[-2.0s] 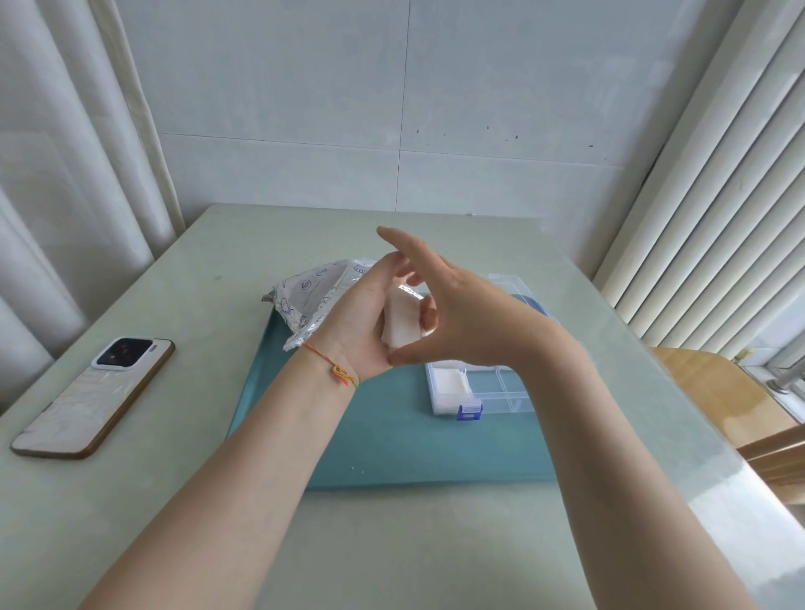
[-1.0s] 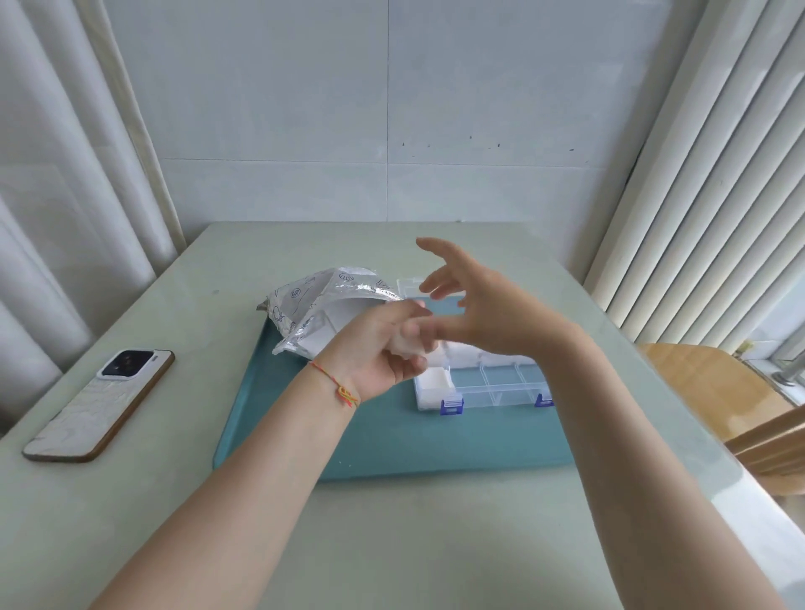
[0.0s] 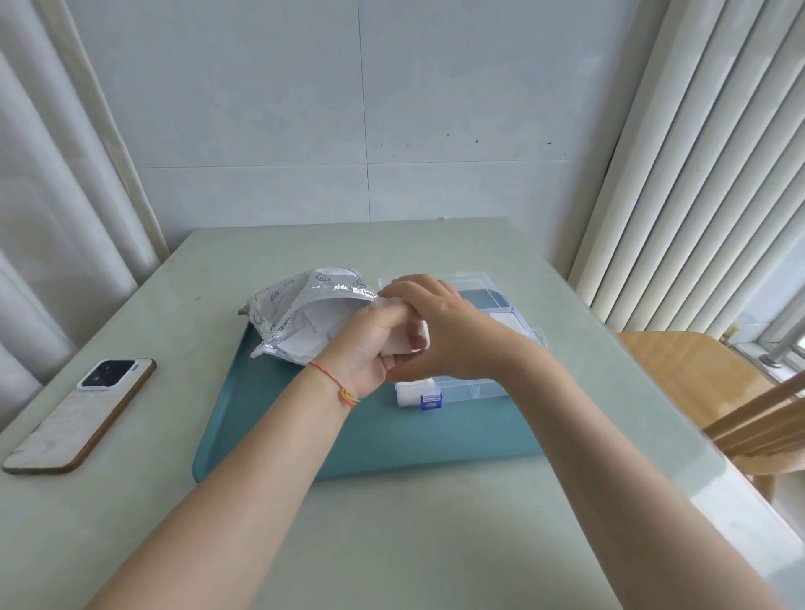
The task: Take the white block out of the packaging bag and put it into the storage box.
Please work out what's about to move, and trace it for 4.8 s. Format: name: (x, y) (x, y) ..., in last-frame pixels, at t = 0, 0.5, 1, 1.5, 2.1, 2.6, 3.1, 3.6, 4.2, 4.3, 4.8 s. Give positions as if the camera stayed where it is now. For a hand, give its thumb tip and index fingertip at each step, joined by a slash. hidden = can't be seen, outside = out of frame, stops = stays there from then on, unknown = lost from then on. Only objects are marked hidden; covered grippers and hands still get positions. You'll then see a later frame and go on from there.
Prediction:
silver foil packaging bag: (311, 314) (311, 314) (311, 314) (311, 314) (311, 314) (311, 314) (323, 305) (307, 310) (300, 313) (300, 311) (288, 306)
white pad stack: (401, 330) (394, 329) (395, 325) (396, 320) (427, 327) (414, 370) (416, 377) stops
left hand: (427, 317)/(427, 308) (427, 322)/(426, 311) (440, 347)/(420, 330) (432, 351)/(440, 319) (385, 342)/(390, 330) (392, 359)/(403, 360) (323, 321)/(331, 322) (268, 328)/(291, 305) (274, 332)/(300, 310) (272, 331)/(297, 309) (343, 318)/(354, 349)
right hand: (387, 370)/(380, 295) (381, 362)/(385, 299) (390, 308)/(386, 294) (411, 318)/(393, 312) (436, 323)/(436, 317) (420, 371)/(425, 370) (382, 332)/(378, 338) (321, 326)/(325, 323) (303, 340)/(309, 335) (313, 332)/(315, 333) (370, 333)/(374, 330)

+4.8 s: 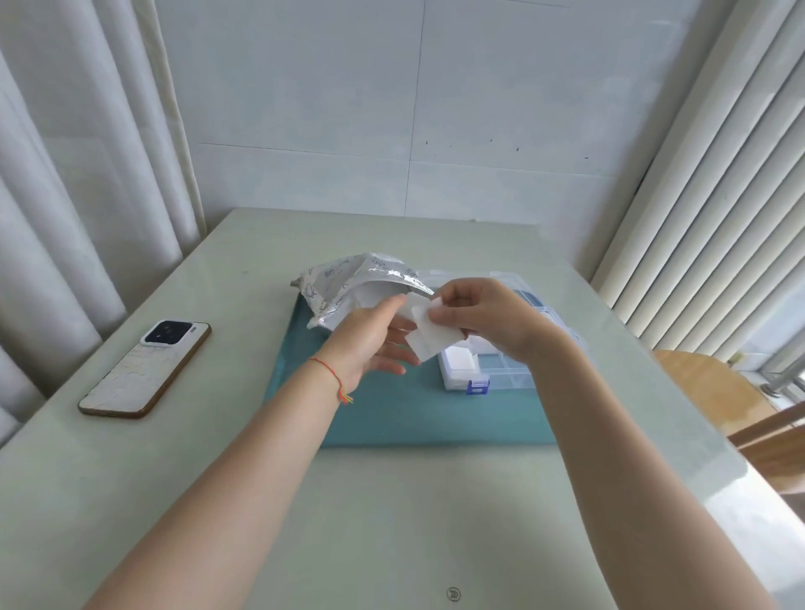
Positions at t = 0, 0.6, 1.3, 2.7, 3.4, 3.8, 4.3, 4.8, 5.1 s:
white pad stack: (431, 330) (439, 349) (438, 316) (430, 278) (407, 314) (410, 309) (438, 307) (465, 306) (463, 352)
left hand: (403, 300)/(410, 330) (419, 355)/(429, 353) (425, 330)/(439, 321) (426, 267)/(435, 273) (439, 297)/(436, 288) (433, 297)/(431, 289) (446, 297)/(439, 293) (457, 327)/(453, 313) (441, 340)/(439, 334)
right hand: (428, 316)/(433, 313) (441, 331)/(442, 318) (439, 292)/(436, 286) (435, 264)/(441, 257) (397, 338)/(397, 273) (396, 329)/(398, 282) (416, 304)/(410, 279) (473, 290)/(472, 290) (469, 333)/(468, 333)

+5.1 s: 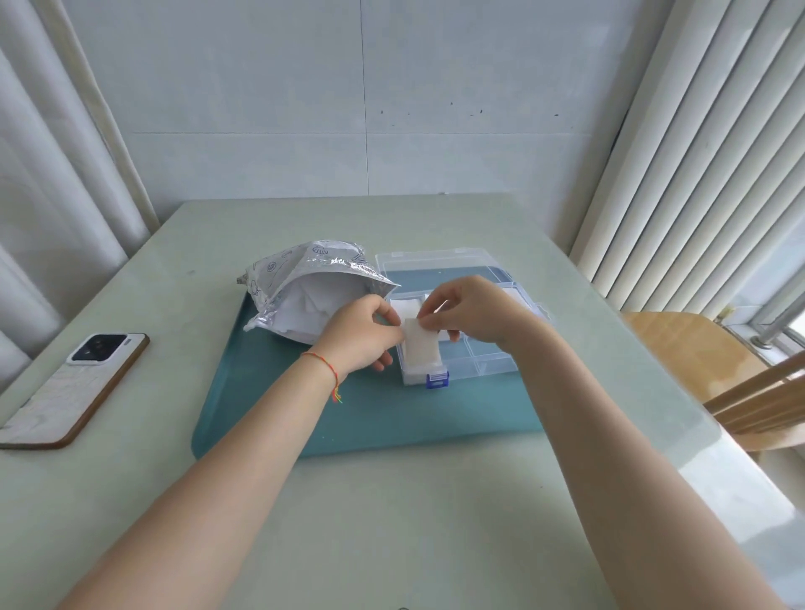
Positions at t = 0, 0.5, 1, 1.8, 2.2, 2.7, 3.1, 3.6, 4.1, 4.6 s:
silver foil packaging bag: (314, 288) (314, 288) (325, 286) (300, 278) (302, 282) (302, 274) stops
white pad stack: hidden hidden hidden hidden (352, 296) (413, 297) (433, 277) (412, 243) (416, 244) (384, 226)
left hand: (397, 331)/(395, 324) (395, 330)/(410, 338) (313, 288)/(314, 274) (278, 273)/(287, 267) (285, 279)/(293, 269) (393, 301)/(383, 316) (398, 288)/(397, 288) (403, 266)/(401, 266) (395, 274)/(390, 268) (371, 249)/(376, 237)
right hand: (426, 320)/(425, 320) (410, 336)/(426, 328) (377, 298)/(368, 303) (341, 283)/(333, 272) (348, 293)/(348, 272) (409, 282)/(407, 285) (455, 267)/(454, 267) (417, 233)/(424, 235) (433, 233)/(436, 234) (394, 241)/(406, 243)

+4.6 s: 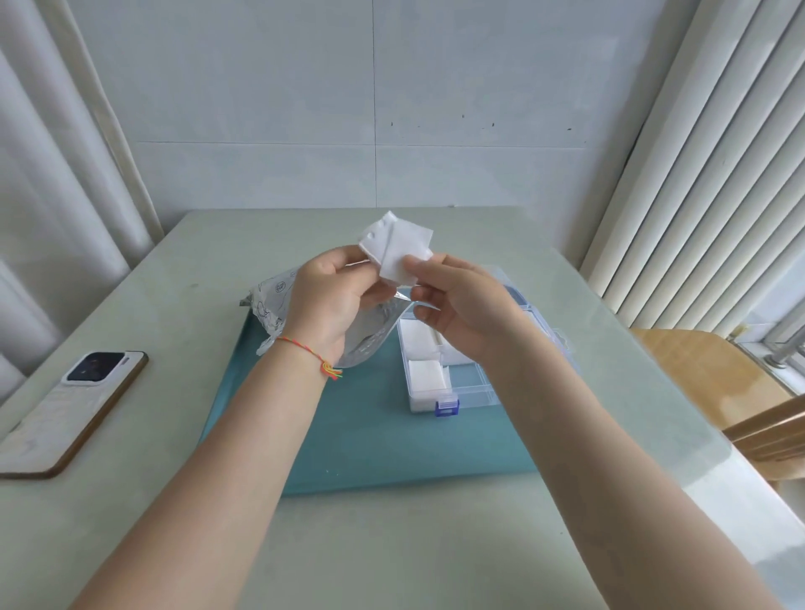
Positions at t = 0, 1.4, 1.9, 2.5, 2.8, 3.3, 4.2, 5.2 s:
silver foil packaging bag: (296, 312) (296, 312) (296, 312) (296, 312) (296, 312) (296, 312) (296, 312) (319, 308)
white pad stack: (396, 248) (411, 299) (404, 296) (400, 312) (399, 313) (405, 298) (430, 368) (424, 381)
left hand: (381, 271)/(387, 258) (401, 273)/(408, 296) (406, 288)/(426, 282) (428, 309)/(429, 302) (434, 303)/(442, 294) (438, 319)/(452, 303) (399, 351)/(405, 349) (293, 308)/(292, 321)
right hand: (407, 264)/(419, 267) (419, 278)/(422, 275) (379, 338)/(390, 266) (380, 347)/(386, 278) (383, 348)/(390, 276) (416, 294)/(412, 292) (432, 364)/(448, 349) (360, 326)/(363, 335)

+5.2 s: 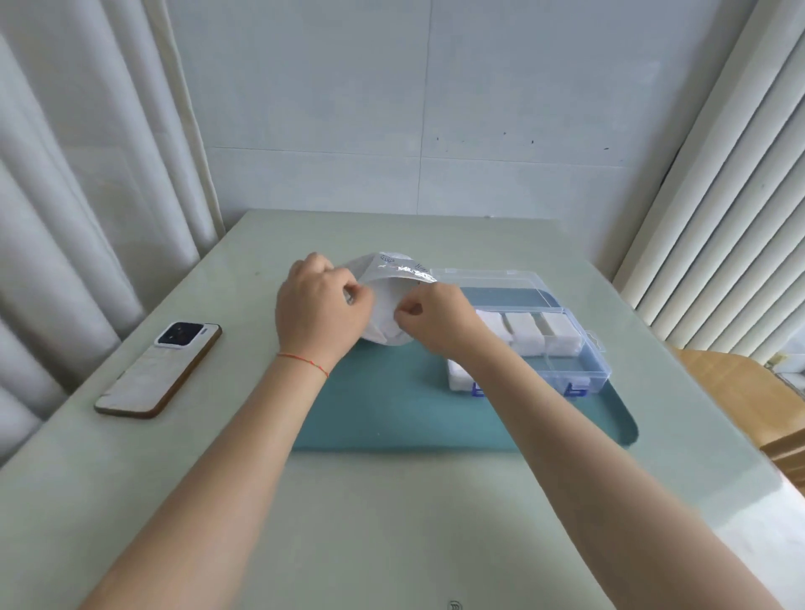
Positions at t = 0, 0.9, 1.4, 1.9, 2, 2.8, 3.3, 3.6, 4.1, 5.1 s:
white pad stack: hidden (400, 311) (432, 334) (425, 348) (424, 347) hidden hidden (357, 307) (381, 321) (389, 342)
loose white pads: hidden hidden hidden hidden hidden hidden hidden (393, 302) (419, 316) (416, 314)
left hand: (357, 291)/(355, 302) (384, 293)/(371, 302) (406, 337)/(404, 335) (398, 346)/(420, 342) (395, 345)/(417, 341) (330, 308)/(328, 326) (327, 308)/(321, 324) (331, 307)/(331, 325) (365, 313)/(359, 326) (386, 337)/(400, 334)
right hand: (411, 312)/(412, 322) (413, 326)/(420, 328) (435, 318)/(450, 321) (416, 341)/(432, 336) (414, 339)/(432, 334) (403, 313)/(401, 291) (377, 300)/(379, 307) (398, 307)/(423, 304) (431, 320)/(430, 318) (423, 309)/(423, 301)

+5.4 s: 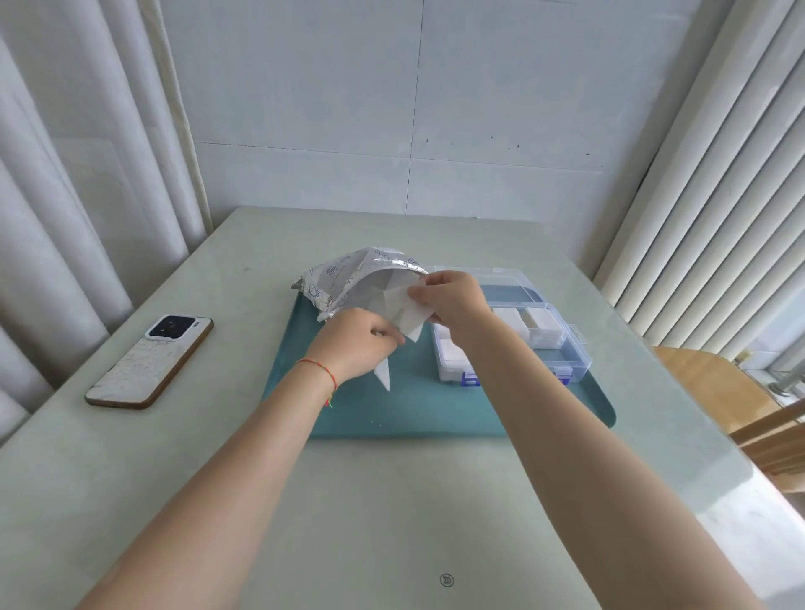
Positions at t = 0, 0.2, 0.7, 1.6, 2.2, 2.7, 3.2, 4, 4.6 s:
white pad stack: (385, 338) (384, 319) (397, 326) (423, 289) (429, 287) (403, 320) (367, 341) (348, 331) (348, 331)
loose white pads: (407, 309) (408, 294) (434, 305) (447, 292) (432, 287) (403, 320) (367, 341) (348, 331) (348, 331)
single white pad: hidden (403, 325) (413, 347) (413, 347) (413, 347) (413, 347) (413, 347) (379, 325) (398, 302)
left hand: (386, 335)/(406, 338) (382, 333)/(392, 319) (393, 323)/(384, 309) (413, 287)/(422, 263) (420, 282)/(429, 274) (392, 325)/(404, 320) (356, 349)/(371, 343) (342, 336)/(355, 334) (341, 333)/(350, 330)
right hand: (411, 295)/(416, 291) (414, 286)/(415, 284) (432, 297)/(430, 290) (441, 284)/(438, 267) (437, 274)/(446, 269) (429, 296)/(445, 299) (428, 354)/(421, 348) (386, 329)/(385, 314) (421, 310)/(419, 315)

